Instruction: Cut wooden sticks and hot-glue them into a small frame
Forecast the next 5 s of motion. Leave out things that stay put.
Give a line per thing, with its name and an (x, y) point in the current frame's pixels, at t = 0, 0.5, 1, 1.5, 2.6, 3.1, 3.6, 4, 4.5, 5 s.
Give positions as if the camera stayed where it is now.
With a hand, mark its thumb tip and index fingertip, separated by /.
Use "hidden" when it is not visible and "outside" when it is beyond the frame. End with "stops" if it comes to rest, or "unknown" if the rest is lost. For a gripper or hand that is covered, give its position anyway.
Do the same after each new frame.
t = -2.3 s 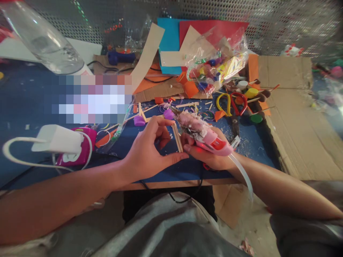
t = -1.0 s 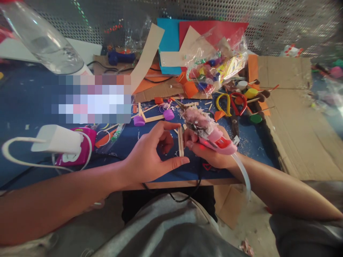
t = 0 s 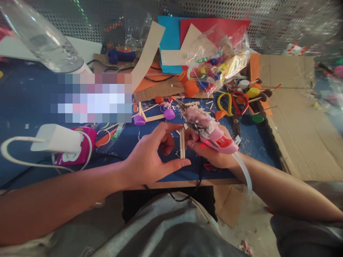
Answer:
pink hot glue gun: (209, 131) (209, 130) (206, 130) (205, 132) (209, 131) (211, 127) (213, 121) (211, 125) (208, 130) (209, 129)
right hand: (186, 145)/(196, 144) (186, 144)/(196, 144) (185, 144)/(194, 145) (179, 149)/(193, 148) (181, 143)/(193, 145) (182, 140)/(194, 141) (183, 134)/(194, 133) (183, 139)/(195, 141) (181, 146)/(192, 146) (183, 143)/(193, 144)

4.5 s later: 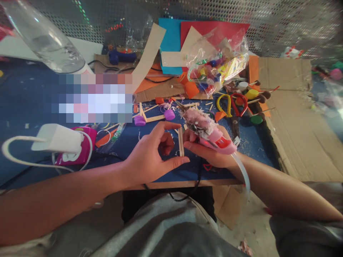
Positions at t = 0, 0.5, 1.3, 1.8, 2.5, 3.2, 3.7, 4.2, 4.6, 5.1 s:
pink hot glue gun: (208, 131) (209, 129) (214, 125) (211, 126) (208, 130) (208, 129) (210, 126) (211, 126) (210, 127) (209, 129)
bundle of wooden sticks: (181, 142) (181, 143) (182, 146) (182, 144) (181, 145) (181, 146) (182, 148) stops
left hand: (189, 159)/(179, 130) (188, 161)/(180, 132) (187, 163)/(180, 134) (187, 161)/(180, 132) (186, 161)/(180, 133) (187, 162)/(178, 136) (187, 163)/(179, 136) (188, 166)/(182, 137) stops
right hand: (181, 146)/(192, 146) (183, 143)/(193, 144) (184, 137)/(195, 136) (186, 139)/(193, 139) (179, 143)/(191, 143) (180, 141)/(191, 141) (183, 136)/(192, 137) (185, 137)/(193, 139) (184, 137)/(192, 139) (183, 141)/(192, 142)

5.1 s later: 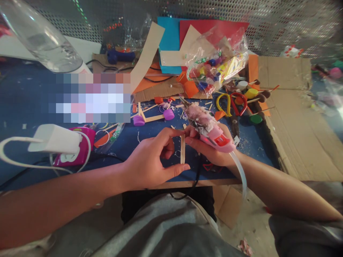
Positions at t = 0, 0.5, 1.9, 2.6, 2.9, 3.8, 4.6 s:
pink hot glue gun: (208, 128) (205, 130) (206, 134) (205, 132) (207, 130) (228, 115) (209, 127)
right hand: (183, 141)/(191, 142) (183, 143)/(189, 144) (183, 143)/(190, 146) (184, 141)/(189, 143) (185, 138)/(190, 141) (193, 125)/(200, 124) (182, 142)/(190, 143)

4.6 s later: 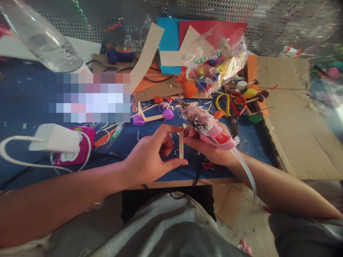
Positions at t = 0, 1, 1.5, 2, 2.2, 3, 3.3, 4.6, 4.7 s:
pink hot glue gun: (208, 126) (209, 124) (210, 123) (208, 126) (210, 125) (214, 117) (211, 120) (221, 108) (226, 106)
left hand: (185, 161)/(180, 132) (186, 162)/(180, 132) (188, 163)/(180, 133) (188, 163)/(180, 133) (188, 163)/(180, 133) (189, 165)/(182, 133) (188, 163)/(182, 132) (190, 168)/(185, 134) (190, 166)/(183, 133)
right hand: (181, 141)/(189, 143) (179, 142)/(190, 138) (180, 141)/(187, 136) (182, 139)/(189, 142) (184, 136)/(187, 137) (187, 126)/(192, 127) (182, 136)/(189, 130) (193, 115)/(198, 116) (197, 112)/(202, 112)

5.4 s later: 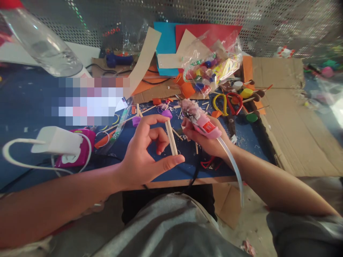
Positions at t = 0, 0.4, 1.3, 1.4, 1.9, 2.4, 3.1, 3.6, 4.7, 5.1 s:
pink hot glue gun: (199, 121) (212, 133) (213, 144) (213, 144) (214, 146) (215, 146) (215, 146) (215, 146) stops
bundle of wooden sticks: (171, 138) (169, 131) (165, 134) (165, 135) (165, 135) (166, 137) (166, 137) (166, 137) (168, 142) (169, 143)
left hand: (188, 161)/(167, 123) (183, 156)/(166, 115) (178, 165)/(163, 117) (177, 166)/(163, 117) (180, 168)/(164, 119) (176, 175)/(166, 119) (176, 177)/(165, 120) (176, 176)/(166, 119) (176, 184)/(168, 122) (173, 187)/(169, 124)
right hand: (179, 134)/(188, 132) (199, 152)/(188, 141) (210, 169)/(206, 169) (209, 169)/(206, 168) (210, 170)/(207, 172) (215, 172)/(211, 171) (214, 172)/(212, 170) (214, 172)/(209, 171) (214, 173)/(211, 170) (213, 173)/(208, 170)

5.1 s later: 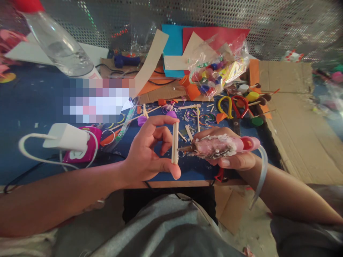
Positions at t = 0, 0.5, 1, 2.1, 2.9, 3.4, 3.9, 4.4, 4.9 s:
pink hot glue gun: (222, 146) (223, 144) (224, 142) (225, 136) (226, 138) (225, 148) (224, 150) (225, 145) (225, 156)
left hand: (179, 187)/(175, 124) (182, 190)/(177, 126) (183, 190)/(180, 126) (184, 196)/(182, 129) (182, 194)/(181, 127) (182, 191)/(181, 125) (184, 188)/(180, 125) (183, 191)/(182, 125) (181, 191)/(180, 125)
right hand: (219, 174)/(213, 172) (220, 172)/(212, 168) (223, 168)/(202, 160) (220, 158)/(194, 144) (220, 161)/(196, 152) (221, 173)/(210, 170) (223, 175)/(202, 169) (222, 172)/(210, 170) (222, 182)/(214, 176)

